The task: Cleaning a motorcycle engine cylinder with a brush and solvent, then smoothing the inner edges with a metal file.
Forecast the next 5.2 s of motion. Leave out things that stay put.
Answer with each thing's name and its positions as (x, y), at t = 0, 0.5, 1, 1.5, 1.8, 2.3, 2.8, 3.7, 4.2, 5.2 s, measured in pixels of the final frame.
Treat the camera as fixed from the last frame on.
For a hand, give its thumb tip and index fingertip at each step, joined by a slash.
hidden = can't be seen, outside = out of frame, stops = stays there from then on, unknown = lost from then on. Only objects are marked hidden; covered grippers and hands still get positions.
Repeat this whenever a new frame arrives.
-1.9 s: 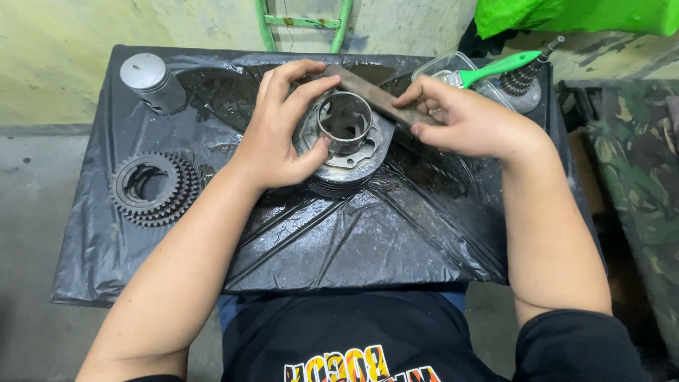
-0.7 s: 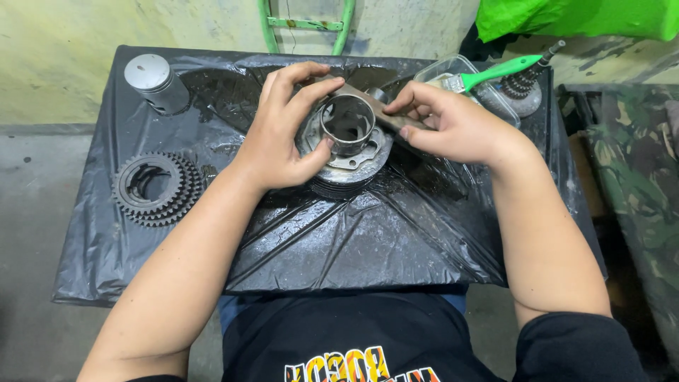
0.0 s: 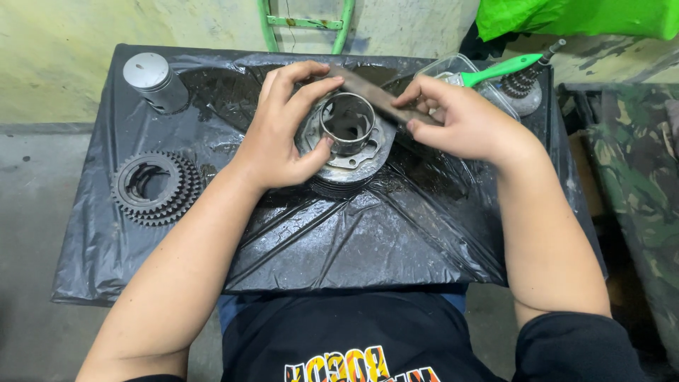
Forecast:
flat rusty metal file: (383, 100) (388, 101) (386, 102) (380, 107) (382, 107) (385, 100) (391, 84) (385, 91) (386, 106) (387, 110)
right hand: (413, 129)/(396, 111) (416, 126)/(401, 109) (414, 129)/(399, 109) (409, 131)/(392, 114) (410, 132)/(393, 114) (413, 128)/(395, 107) (415, 119)/(404, 98) (409, 127)/(397, 101) (404, 140)/(385, 102) (412, 147)/(398, 114)

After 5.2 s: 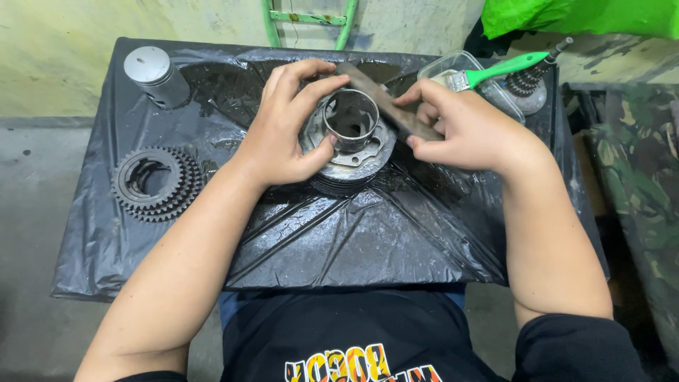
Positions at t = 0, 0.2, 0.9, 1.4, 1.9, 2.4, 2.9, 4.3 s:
flat rusty metal file: (390, 106) (390, 102) (386, 113) (390, 95) (387, 105) (384, 109) (384, 104) (399, 121)

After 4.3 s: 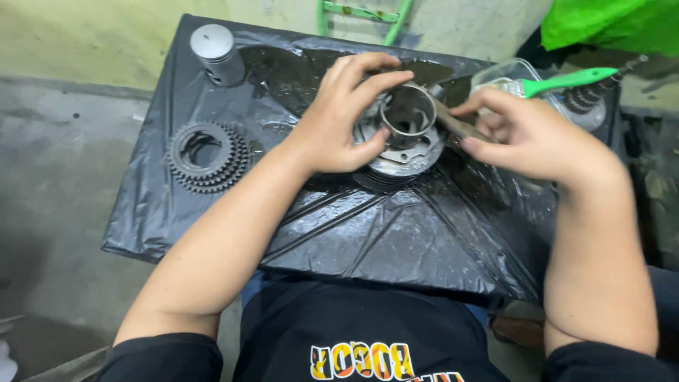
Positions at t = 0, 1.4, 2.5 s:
flat rusty metal file: (454, 123) (437, 108) (434, 102)
right hand: (465, 146)/(457, 124) (448, 137)/(444, 113) (447, 134)/(445, 110)

